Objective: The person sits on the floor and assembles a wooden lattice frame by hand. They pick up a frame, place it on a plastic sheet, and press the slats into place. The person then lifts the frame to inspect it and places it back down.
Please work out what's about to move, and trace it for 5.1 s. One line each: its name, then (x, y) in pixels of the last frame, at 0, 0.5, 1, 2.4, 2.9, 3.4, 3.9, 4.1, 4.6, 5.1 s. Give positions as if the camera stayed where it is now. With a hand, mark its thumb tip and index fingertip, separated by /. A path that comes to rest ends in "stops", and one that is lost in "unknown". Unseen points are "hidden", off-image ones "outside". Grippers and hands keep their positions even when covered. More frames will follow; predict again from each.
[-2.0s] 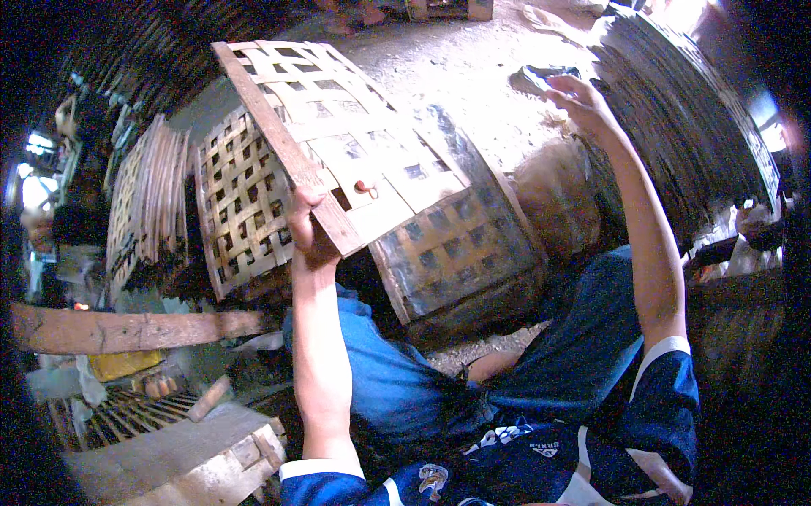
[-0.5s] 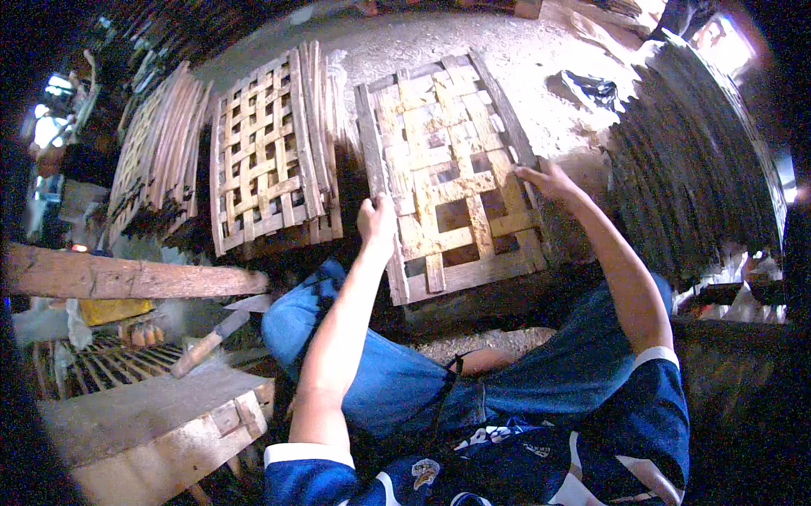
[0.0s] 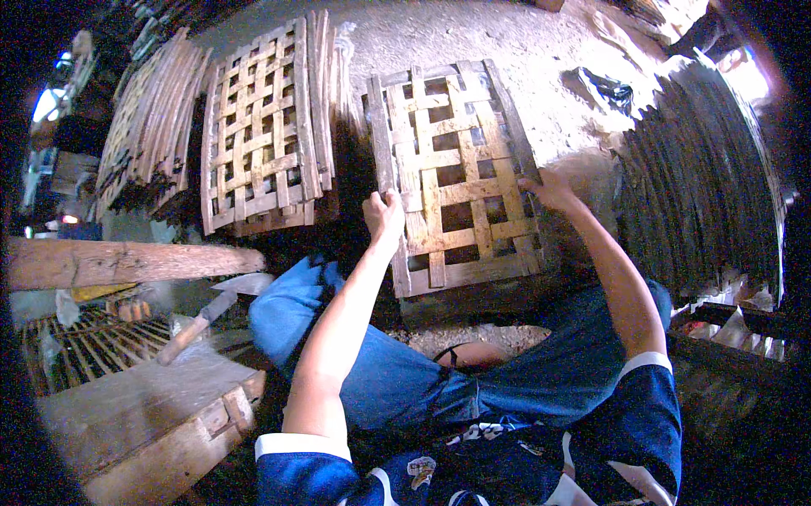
clear plastic sheet: (585, 190) (585, 190) (585, 190) (579, 196) (596, 154) (574, 163) (573, 191) (584, 186) (628, 69) (560, 120)
left hand: (391, 188)/(382, 197) (389, 203)/(381, 208) (419, 180)/(403, 166) (480, 230)/(481, 209) (471, 238)/(468, 218) (477, 241)/(477, 219) (474, 240)/(474, 218) (479, 219)/(481, 193) (524, 190)/(486, 103) (473, 117)/(452, 86)
right hand: (520, 182)/(530, 171) (510, 191)/(529, 178) (507, 186)/(512, 158) (615, 217)/(625, 214) (621, 117)/(624, 99) (625, 165)/(632, 158) (604, 228)/(607, 224) (626, 186)/(627, 181) (684, 136)/(687, 131) (672, 115)/(654, 103)

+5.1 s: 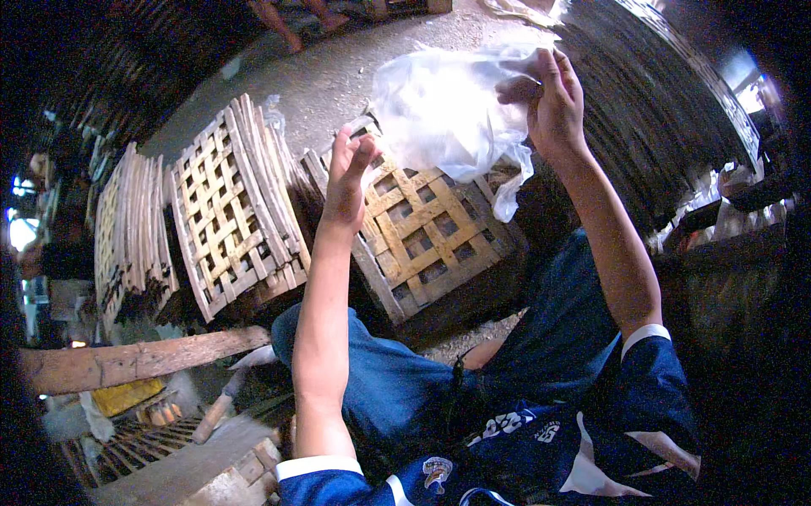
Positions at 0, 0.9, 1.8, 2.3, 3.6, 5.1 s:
clear plastic sheet: (450, 114) (353, 211) (431, 252) (432, 245) (407, 209) (410, 227)
left hand: (370, 148)/(356, 126) (304, 163)/(297, 141) (359, 196)/(338, 180) (378, 227)/(349, 220) (380, 217)/(370, 216) (370, 225)/(363, 213)
right hand: (543, 53)/(524, 52) (450, 235)/(429, 153) (466, 192)/(471, 182) (476, 226)/(469, 205) (410, 172)/(405, 150) (457, 202)/(467, 197)

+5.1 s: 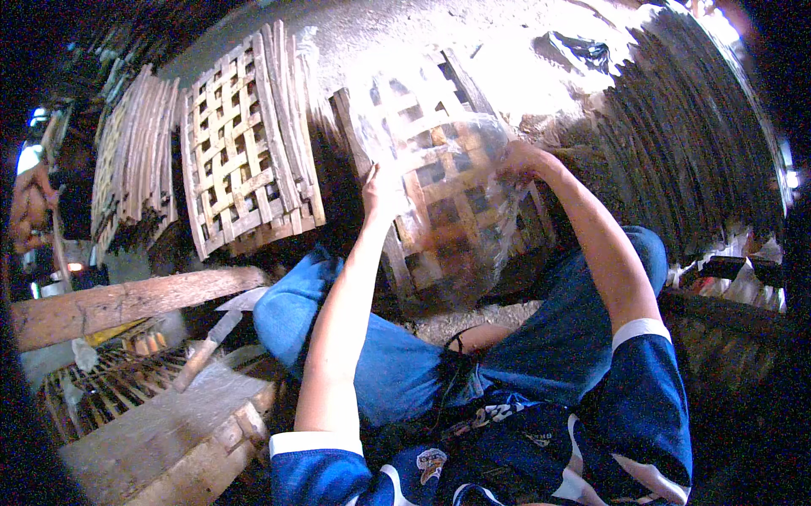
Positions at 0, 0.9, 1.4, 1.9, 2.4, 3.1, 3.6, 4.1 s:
clear plastic sheet: (441, 190) (444, 194) (439, 197) (437, 194) (441, 200) (505, 244) stops
woven bamboo lattice frame: (234, 142) (234, 142) (225, 152) (227, 146) (215, 143) (426, 29) (504, 53) (560, 83)
left hand: (396, 177)/(391, 163) (394, 176)/(388, 160) (253, 177)/(260, 184) (246, 190)/(256, 190) (219, 176)/(225, 168) (326, 111)/(348, 86) (355, 85)/(378, 72) (368, 89)/(355, 82)
right hand: (495, 174)/(506, 172) (519, 170)/(526, 158) (503, 148)/(513, 130) (507, 151)/(515, 133) (496, 140)/(506, 122) (616, 43)/(579, 44) (653, 55)/(639, 49) (699, 87)/(688, 79)

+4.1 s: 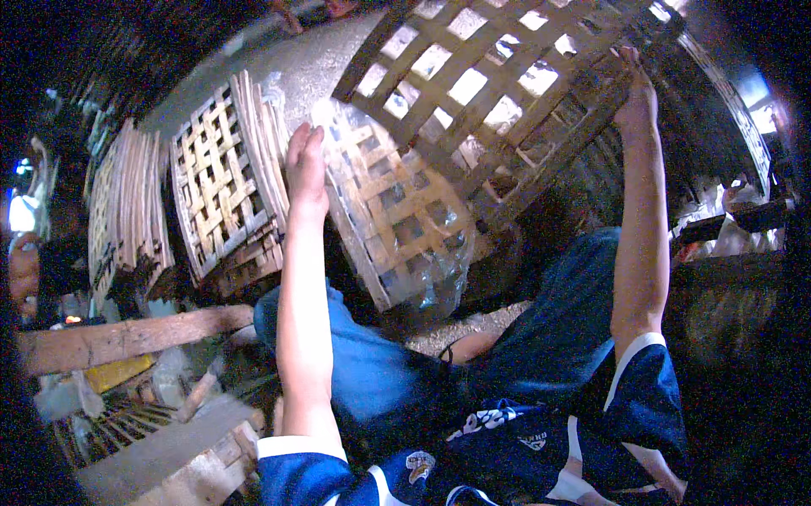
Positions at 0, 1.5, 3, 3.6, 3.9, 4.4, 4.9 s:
woven bamboo lattice frame: (494, 89) (466, 100) (492, 114) (471, 110) (409, 100) (395, 97) (428, 87)
left hand: (320, 129)/(311, 124) (384, 121)/(390, 132) (399, 132)/(429, 155) (385, 131)/(420, 159) (331, 120)/(372, 148) (316, 125)/(356, 142) (352, 121)/(379, 120)
right hand: (627, 54)/(617, 50) (417, 121)/(415, 87) (426, 148)/(412, 125) (432, 128)/(422, 111) (569, 38)/(585, 33) (545, 30)/(551, 29) (385, 129)/(362, 106)

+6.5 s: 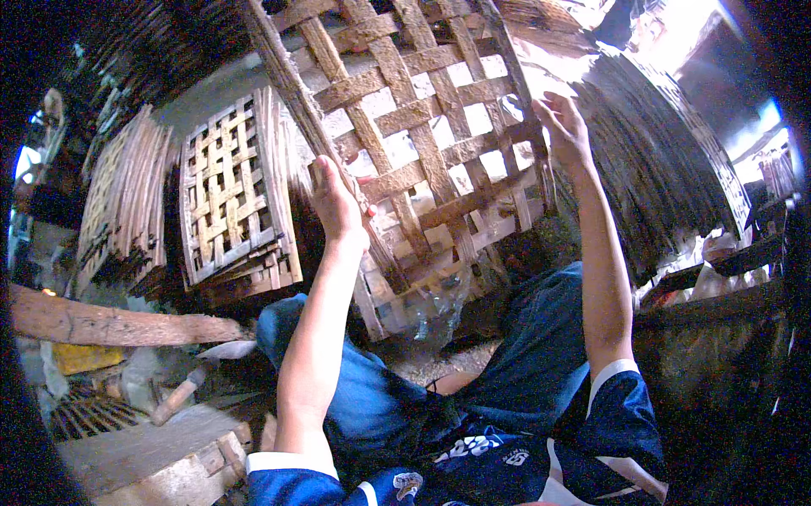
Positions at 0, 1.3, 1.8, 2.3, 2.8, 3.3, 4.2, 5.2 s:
woven bamboo lattice frame: (405, 120) (449, 131) (451, 139) (413, 135) (391, 138) (386, 137) (389, 120) (377, 105)
left hand: (316, 155)/(343, 160) (348, 156)/(375, 166) (350, 158)/(374, 167) (317, 158)/(344, 165) (295, 167)/(323, 167) (297, 167)/(329, 168) (293, 171)/(325, 169) (291, 175)/(328, 174)
right hand: (535, 103)/(539, 97) (560, 97)/(546, 99) (563, 99)/(561, 94) (615, 127)/(611, 129) (534, 111)/(536, 102) (523, 113)/(524, 107) (538, 130)/(535, 120) (565, 115)/(569, 104)

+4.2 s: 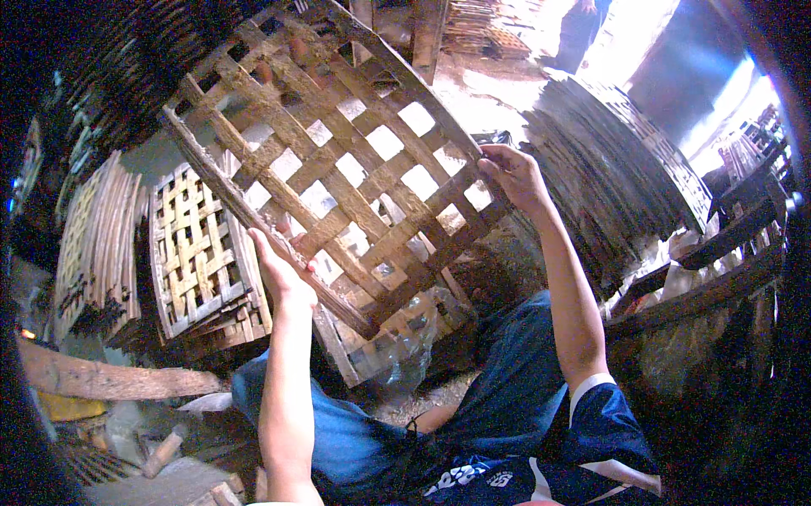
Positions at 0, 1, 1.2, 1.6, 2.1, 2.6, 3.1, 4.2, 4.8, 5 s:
woven bamboo lattice frame: (336, 171) (324, 156) (329, 153) (328, 157) (323, 148) (327, 158) (343, 159) (333, 180) (352, 180) (373, 187)
left hand: (250, 227)/(281, 222) (248, 231)/(284, 226) (253, 227)/(291, 225) (256, 228)/(294, 228) (250, 230)/(288, 229) (266, 228)/(299, 231) (265, 225)/(302, 230) (244, 224)/(269, 231) (265, 219)/(286, 228) (276, 216)/(296, 226)
right hand: (484, 161)/(481, 151) (513, 141)/(516, 129) (482, 155)/(492, 130) (461, 163)/(466, 143) (537, 135)/(540, 127) (458, 146)/(465, 143) (470, 135)/(469, 144) (478, 146)/(482, 152) (477, 138)/(474, 139) (484, 131)/(479, 137)

